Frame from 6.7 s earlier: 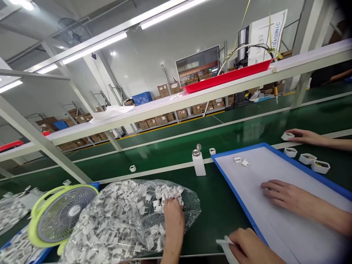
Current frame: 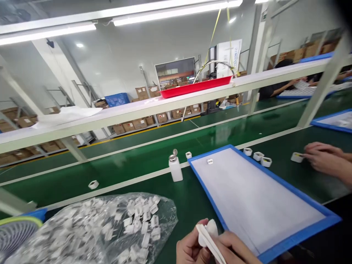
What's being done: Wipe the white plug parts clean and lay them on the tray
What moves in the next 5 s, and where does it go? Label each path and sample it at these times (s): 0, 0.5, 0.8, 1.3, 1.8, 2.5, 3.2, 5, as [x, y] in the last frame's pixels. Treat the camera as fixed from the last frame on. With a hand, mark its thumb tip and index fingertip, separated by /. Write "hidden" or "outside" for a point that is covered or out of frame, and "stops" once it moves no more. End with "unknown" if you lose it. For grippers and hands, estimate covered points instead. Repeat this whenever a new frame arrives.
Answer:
white wiping cloth: hidden hidden hidden [212, 200] [201, 170] [199, 174] [198, 175] [203, 219]
white dispenser bottle with metal cap: [175, 168] [175, 168] [175, 168] [174, 167] [183, 166] [179, 165] [179, 165] [175, 174]

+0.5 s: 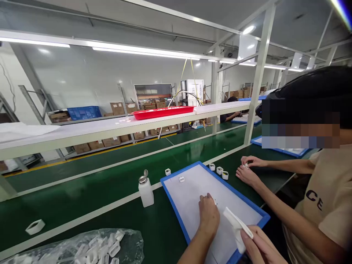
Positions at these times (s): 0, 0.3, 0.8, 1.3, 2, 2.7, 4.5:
white wiping cloth: hidden hidden [181, 223] [172, 192] [170, 196] [169, 197] [174, 251]
white dispenser bottle with metal cap: [146, 191] [146, 191] [145, 191] [154, 189] [149, 188] [149, 189] [146, 200]

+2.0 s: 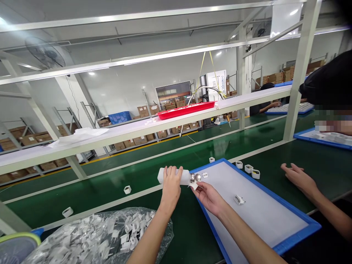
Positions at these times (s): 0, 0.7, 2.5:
white wiping cloth: [193, 186] [193, 187] [199, 233]
white dispenser bottle with metal cap: [175, 177] [175, 178] [173, 188]
left hand: [173, 181]/[183, 168] [173, 183]/[183, 170] [151, 231]/[156, 227]
right hand: [198, 175]/[195, 175] [198, 176]/[194, 176] [200, 197]/[198, 196]

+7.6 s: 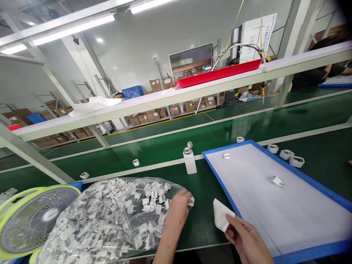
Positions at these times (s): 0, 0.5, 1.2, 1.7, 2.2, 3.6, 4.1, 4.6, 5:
white wiping cloth: [222, 215] [212, 201] [203, 207] [202, 209] [208, 223] hidden [220, 233] [220, 226] [237, 221]
white two-pin plug part: [191, 201] [202, 209] [199, 213] [199, 213] [197, 214] [212, 223] [207, 224] [209, 226] [225, 219]
left hand: [182, 199]/[192, 202] [199, 216]/[202, 205] [198, 213]/[208, 213] [196, 216]/[208, 212] [193, 219]/[194, 206] [215, 230]/[213, 218] [212, 229]/[215, 225] [214, 230]/[220, 226] [235, 224]/[233, 211]
right hand: [223, 215]/[228, 227] [216, 208]/[209, 207] [209, 221]/[197, 207] [207, 211]/[198, 217] [209, 225]/[200, 225] unknown

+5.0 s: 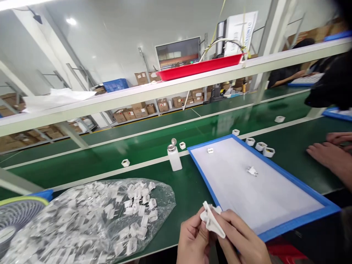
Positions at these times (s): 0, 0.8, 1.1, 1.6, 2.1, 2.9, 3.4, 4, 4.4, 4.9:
white wiping cloth: [213, 219] [201, 229] [197, 231] [211, 202] [196, 190] [193, 215] [191, 216] [194, 225] [185, 231] [207, 212]
white two-pin plug part: [204, 216] [242, 183] stops
white two-pin plug part: hidden hidden [145, 200] [190, 212] [190, 212] [188, 214] [186, 219] [179, 216] [180, 218] [185, 224]
left hand: [211, 223]/[211, 208] [160, 200]/[164, 195] [150, 209]/[157, 202] [183, 222]/[194, 203] [186, 220]/[192, 206] [183, 215]/[193, 216] [182, 225]/[193, 223] [180, 221]/[177, 210] [175, 228]/[180, 216] [182, 229]/[178, 213]

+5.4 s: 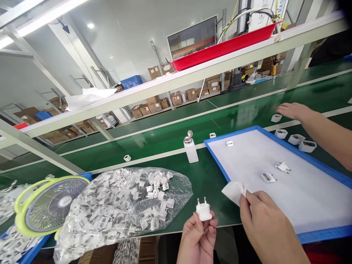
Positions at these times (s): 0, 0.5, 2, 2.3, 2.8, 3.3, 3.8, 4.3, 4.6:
white wiping cloth: [235, 192] [211, 210] [291, 196] [278, 193] [215, 154] [213, 154] [213, 154] [215, 154] [211, 151]
white dispenser bottle with metal cap: [191, 150] [191, 150] [191, 150] [191, 150] [190, 148] [193, 147] [192, 143] [194, 142] [191, 141]
white two-pin plug part: [203, 211] [207, 220] [250, 160] stops
left hand: [199, 211]/[206, 210] [209, 220]/[217, 226] [250, 164]/[250, 154] [223, 168]/[219, 158] [195, 153]/[190, 143] [192, 154]/[199, 136] [191, 148]/[203, 133] [192, 147]/[204, 132] [189, 145]/[201, 131]
right hand: [243, 199]/[240, 203] [215, 225]/[200, 217] [300, 193]/[288, 191] [285, 194]/[278, 190] [217, 149]/[215, 148] [220, 145]/[215, 145] [221, 145]/[216, 144] [223, 144]/[217, 143] [219, 141]/[213, 141]

